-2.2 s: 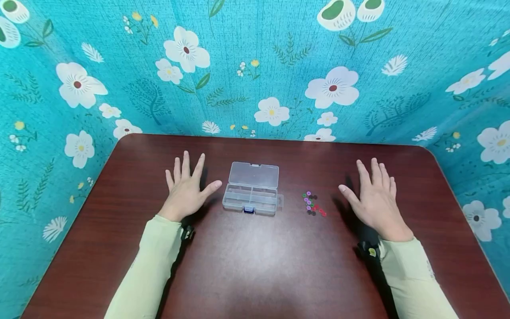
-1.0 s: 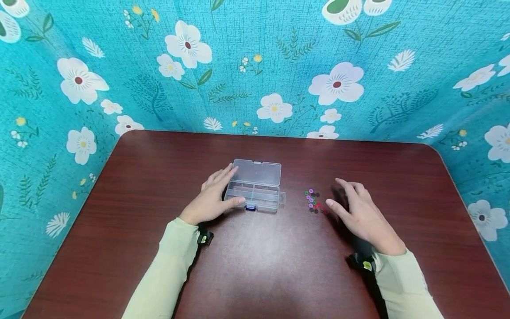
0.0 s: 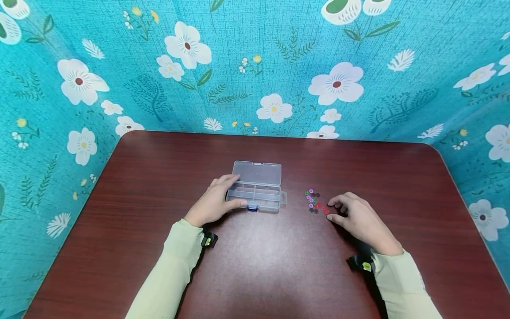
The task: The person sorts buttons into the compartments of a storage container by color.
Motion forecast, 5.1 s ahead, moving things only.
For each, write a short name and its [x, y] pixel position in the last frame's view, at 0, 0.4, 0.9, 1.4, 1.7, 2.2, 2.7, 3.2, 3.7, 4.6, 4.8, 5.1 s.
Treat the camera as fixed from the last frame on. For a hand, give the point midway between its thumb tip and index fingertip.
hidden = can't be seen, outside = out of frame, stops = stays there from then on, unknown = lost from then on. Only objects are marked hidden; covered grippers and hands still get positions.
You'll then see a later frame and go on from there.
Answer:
red button: [326, 211] [326, 211] [326, 210] [326, 210] [327, 210] [327, 209] [326, 207] [320, 203] [310, 200] [287, 197] [282, 197] [275, 196]
right hand: [333, 212] [332, 212] [331, 213] [332, 214] [333, 214] [333, 213] [332, 209] [327, 205] [316, 202] [292, 199] [287, 198] [279, 199]

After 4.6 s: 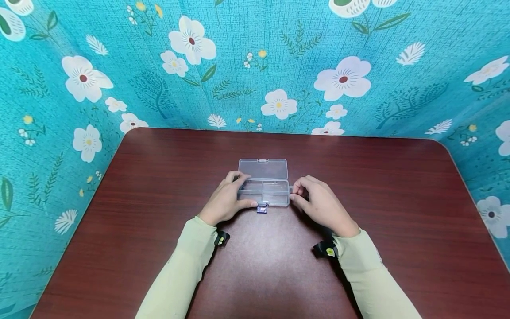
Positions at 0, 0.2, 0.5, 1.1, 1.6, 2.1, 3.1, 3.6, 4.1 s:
red button: [292, 194] [287, 194] [280, 193] [272, 193] stops
right hand: [297, 196] [292, 196] [284, 196] [277, 195] [273, 194] [273, 194] [287, 195] [298, 197] [314, 202]

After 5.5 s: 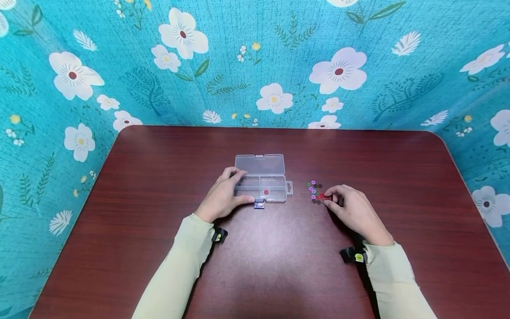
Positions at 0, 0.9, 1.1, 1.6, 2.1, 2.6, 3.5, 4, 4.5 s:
red button: [325, 198] [326, 199] [327, 200] [326, 200] [325, 198] [320, 197] [311, 194] [303, 193] [295, 193]
right hand: [330, 201] [332, 202] [333, 203] [333, 203] [331, 202] [327, 201] [317, 197] [309, 196] [301, 196]

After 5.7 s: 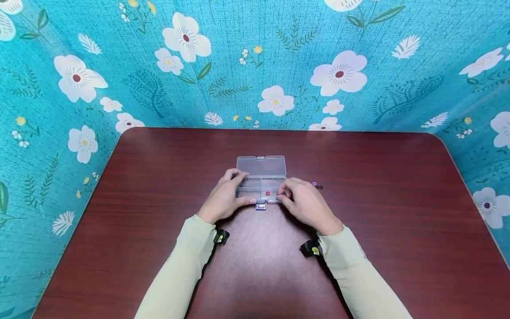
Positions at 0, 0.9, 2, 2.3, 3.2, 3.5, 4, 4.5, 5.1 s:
red button: [279, 194] [271, 194] [270, 199] stops
right hand: [284, 197] [274, 197] [277, 199] [286, 198] [303, 199] [310, 199] [315, 199] [322, 197] [328, 197]

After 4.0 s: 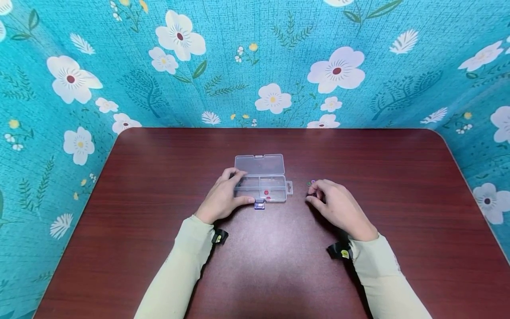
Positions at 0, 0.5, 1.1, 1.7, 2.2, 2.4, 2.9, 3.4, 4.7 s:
red button: [321, 197] [321, 197] [321, 197] [321, 197] [320, 197] [320, 196] [322, 196] [322, 194] [310, 189]
right hand: [314, 197] [320, 196] [327, 195] [326, 195] [326, 197] [327, 197] [328, 198] [329, 198] [316, 193]

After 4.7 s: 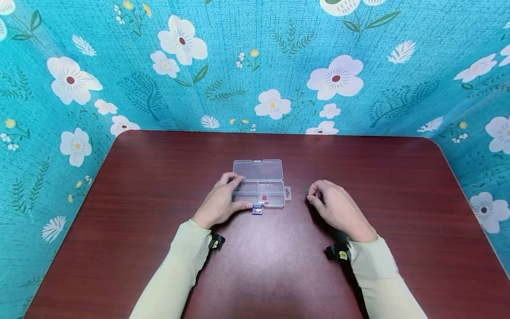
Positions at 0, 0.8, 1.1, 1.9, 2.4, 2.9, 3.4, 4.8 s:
red button: [309, 194] [292, 193] [288, 192] [277, 193] [273, 193] stops
right hand: [315, 198] [298, 196] [293, 194] [282, 196] [278, 196] [280, 196] [292, 194] [322, 199]

